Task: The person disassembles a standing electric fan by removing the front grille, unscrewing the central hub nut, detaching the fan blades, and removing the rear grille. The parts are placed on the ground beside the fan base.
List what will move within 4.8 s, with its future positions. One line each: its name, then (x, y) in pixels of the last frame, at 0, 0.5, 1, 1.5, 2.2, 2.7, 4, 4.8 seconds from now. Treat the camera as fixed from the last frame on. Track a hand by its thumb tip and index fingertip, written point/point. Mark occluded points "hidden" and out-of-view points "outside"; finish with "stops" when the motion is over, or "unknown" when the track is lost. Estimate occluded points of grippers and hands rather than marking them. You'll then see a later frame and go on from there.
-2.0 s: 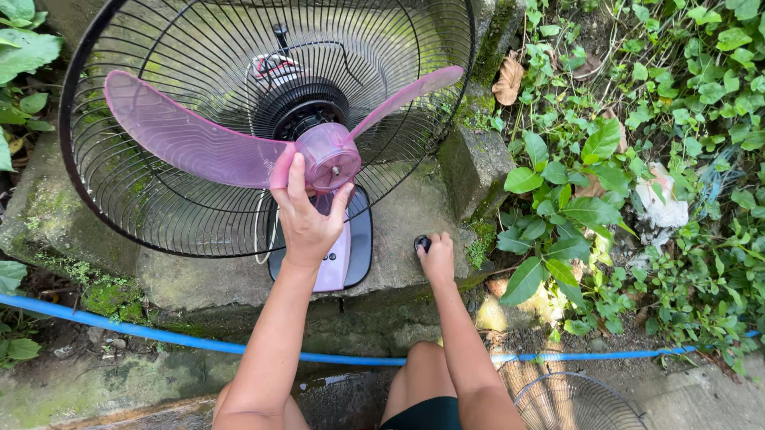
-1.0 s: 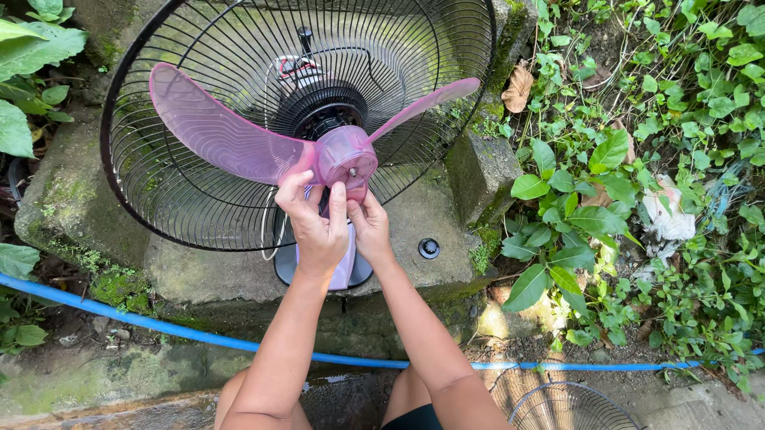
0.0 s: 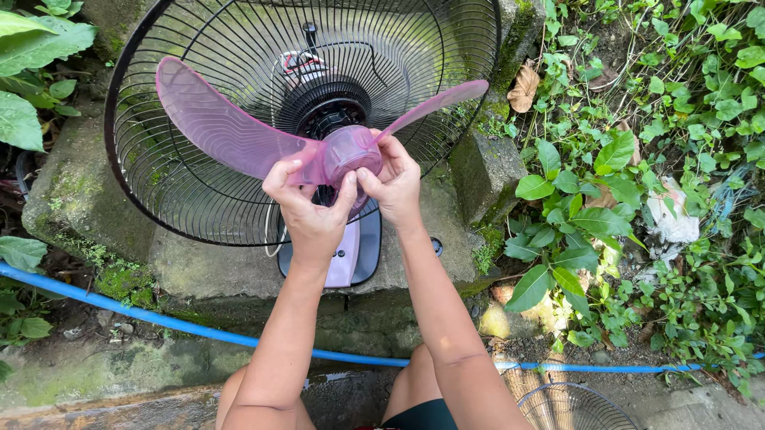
pink three-blade fan propeller: (351, 155) (352, 154) (354, 160) (355, 164) (356, 162) (359, 165) (365, 170) (368, 185)
left hand: (355, 178)/(297, 160) (351, 178)/(296, 155) (347, 186)/(308, 172) (347, 196)/(311, 181) (328, 208)/(309, 151) (334, 178)/(341, 150) (328, 177)/(330, 138) (375, 230)/(345, 118)
right hand: (357, 169)/(369, 130) (359, 171)/(367, 130) (360, 175)/(370, 140) (363, 177)/(373, 140) (365, 180)/(370, 151) (374, 191)/(400, 175) (370, 198)/(371, 185) (389, 203)/(395, 207)

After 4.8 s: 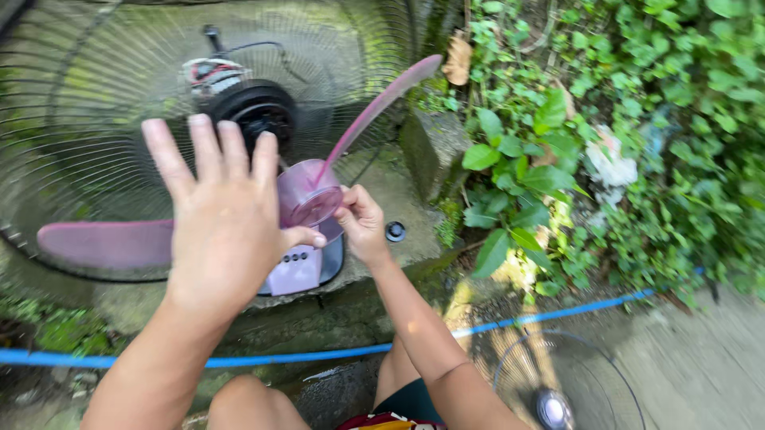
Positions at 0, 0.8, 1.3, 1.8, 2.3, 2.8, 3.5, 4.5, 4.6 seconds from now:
pink three-blade fan propeller: (310, 195) (502, 283) (550, 374) (505, 356) (555, 338) (613, 350) (624, 386) (618, 375) (618, 375)
black wire front grille with purple center: (557, 401) (557, 401) (557, 401) (557, 401) (759, 428) outside outside stops
left hand: (317, 243)/(260, 133) (463, 282)/(487, 253) (521, 368)/(533, 357) (468, 364)/(476, 355) (510, 346)/(523, 346) (564, 356)/(581, 361) (595, 381)/(596, 386) (460, 273)/(474, 249) (425, 260)/(436, 243)
right hand: (335, 208)/(343, 212) (505, 298)/(510, 287) outside outside outside outside outside (586, 351)/(600, 361) (553, 299)/(562, 294)

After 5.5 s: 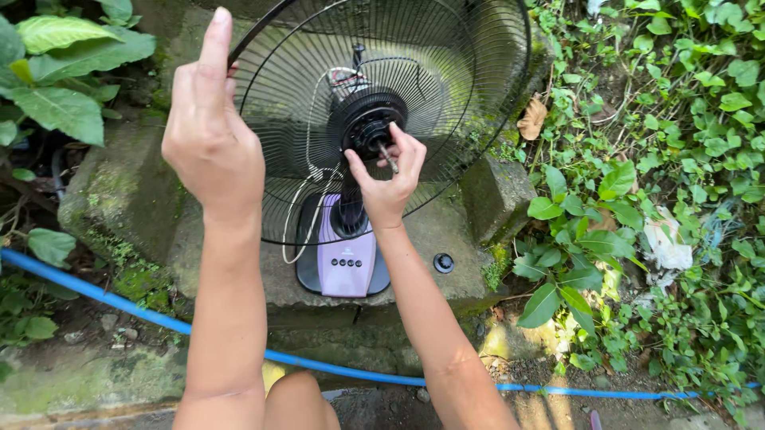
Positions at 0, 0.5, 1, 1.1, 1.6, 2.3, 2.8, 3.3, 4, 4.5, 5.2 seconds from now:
left hand: (223, 87)/(217, 21) (198, 92)/(195, 25) (210, 94)/(200, 34) (207, 95)/(201, 34) (210, 98)/(203, 37) (208, 101)/(205, 32) (209, 103)/(201, 38) (207, 98)/(194, 37) (204, 104)/(191, 36) (193, 97)/(183, 24) (200, 88)/(191, 29)
right hand: (350, 153)/(391, 123) (354, 146)/(390, 111) (349, 140)/(392, 116) (351, 134)/(391, 119) (353, 135)/(388, 120) (354, 139)/(386, 113) (354, 138)/(390, 111) (349, 125)/(386, 108) (350, 128)/(382, 116) (355, 151)/(369, 124) (362, 151)/(399, 111)

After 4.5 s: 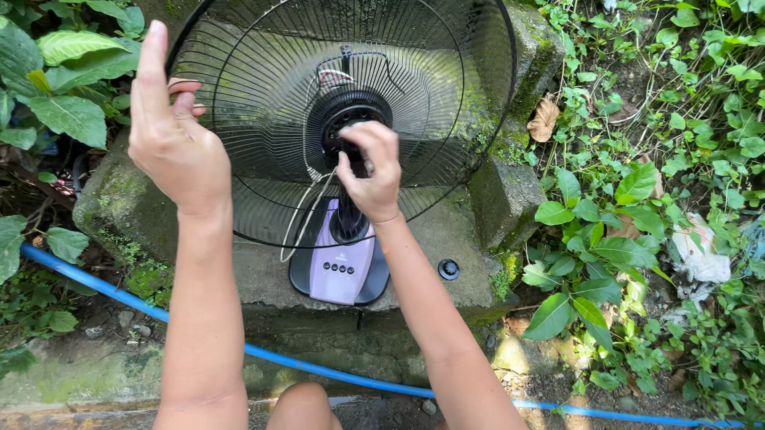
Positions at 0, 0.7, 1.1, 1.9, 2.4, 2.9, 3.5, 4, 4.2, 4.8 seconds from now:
left hand: (178, 105)/(159, 37) (184, 97)/(166, 41) (187, 107)/(171, 44) (183, 107)/(169, 45) (184, 101)/(165, 46) (186, 106)/(165, 48) (186, 104)/(172, 55) stops
right hand: (344, 156)/(354, 130) (350, 157)/(383, 116) (362, 154)/(347, 129) (363, 161)/(349, 132) (352, 157)/(355, 126) (354, 156)/(354, 127) (350, 159)/(352, 128) (355, 160)/(351, 130) (336, 155)/(376, 120) (339, 154)/(385, 117)

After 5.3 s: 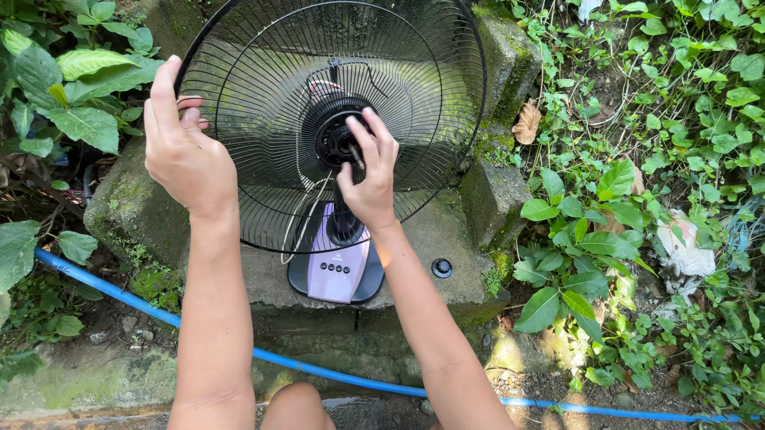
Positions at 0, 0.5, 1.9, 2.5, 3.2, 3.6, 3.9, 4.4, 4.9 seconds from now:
left hand: (188, 118)/(171, 58) (188, 119)/(172, 61) (188, 119)/(171, 66) stops
right hand: (345, 166)/(355, 128) (348, 162)/(340, 133) (340, 163)/(348, 136) (334, 155)/(351, 129) (342, 163)/(344, 136) (339, 159)/(355, 123) (334, 162)/(368, 124) (331, 165)/(365, 124) (339, 170)/(347, 130)

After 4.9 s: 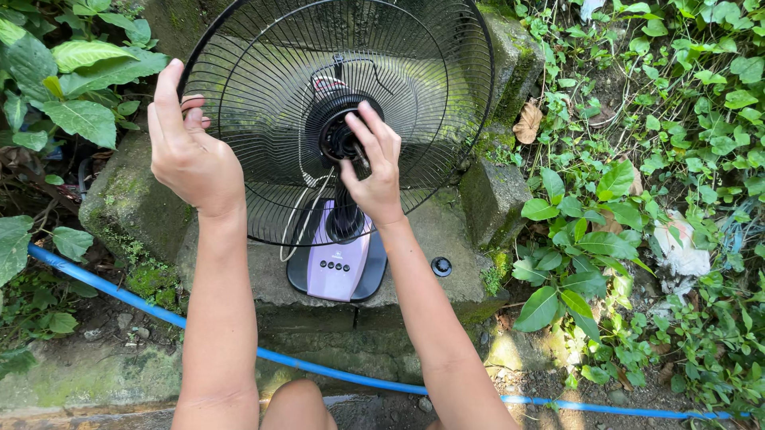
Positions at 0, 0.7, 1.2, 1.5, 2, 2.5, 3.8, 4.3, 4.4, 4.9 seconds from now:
black ring-shaped grille lock nut: (351, 142) (352, 142) (354, 145) (355, 141) (355, 142) (374, 170) (429, 218) (526, 367) (555, 419) outside
left hand: (189, 114)/(173, 59) (190, 115)/(175, 57) (193, 116)/(177, 62) (191, 122)/(175, 63) (193, 117)/(176, 63) (193, 117)/(174, 64) (356, 167)/(376, 147) (452, 244)/(464, 231) (473, 260)/(484, 248) (477, 287)/(465, 252)
right hand: (343, 164)/(352, 123) (331, 161)/(363, 121) (348, 158)/(351, 128) (336, 158)/(373, 121) (345, 160)/(361, 125) (361, 171)/(375, 155) (426, 202)/(425, 205) (533, 369)/(535, 361) (565, 419)/(566, 412) outside

